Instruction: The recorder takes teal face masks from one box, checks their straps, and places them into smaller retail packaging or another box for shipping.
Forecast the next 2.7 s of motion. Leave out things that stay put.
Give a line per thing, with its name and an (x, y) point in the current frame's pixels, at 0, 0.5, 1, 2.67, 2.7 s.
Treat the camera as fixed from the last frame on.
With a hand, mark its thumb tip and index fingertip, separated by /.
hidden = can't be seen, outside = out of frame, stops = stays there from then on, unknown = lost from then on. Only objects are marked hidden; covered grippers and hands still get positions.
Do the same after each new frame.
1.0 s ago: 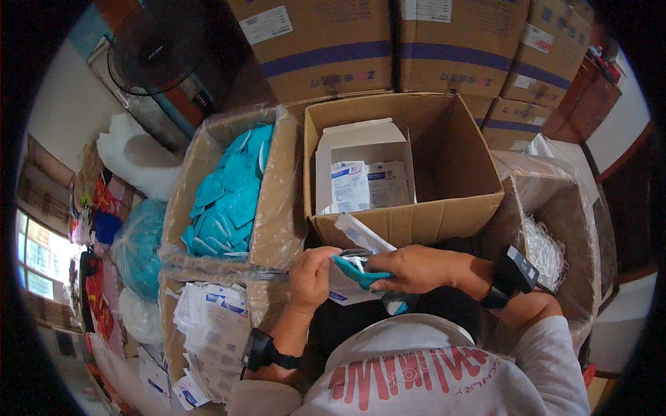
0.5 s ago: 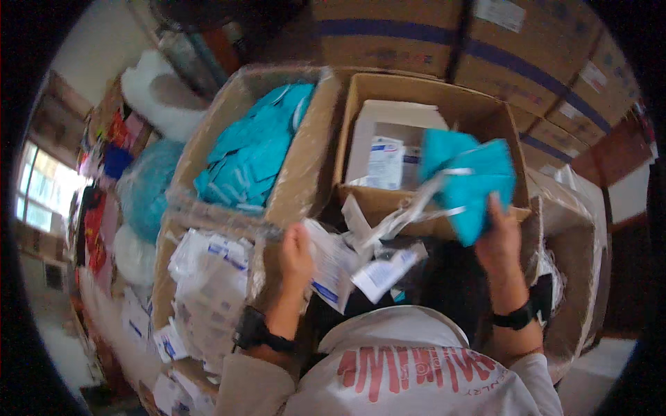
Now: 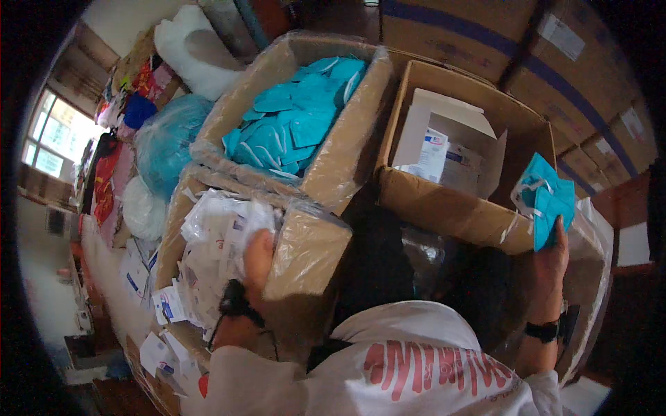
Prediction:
teal face masks with white straps: (545, 198) (519, 204) (505, 244) (481, 272) (480, 271)
left hand: (260, 236)/(258, 232) (267, 211)/(266, 211) (477, 219)/(477, 217) (520, 234)/(513, 213) (520, 234)/(513, 213)
right hand: (564, 219)/(552, 207) (543, 219)/(529, 207) (521, 261)/(521, 252) (496, 236)/(493, 222) (496, 236)/(493, 222)

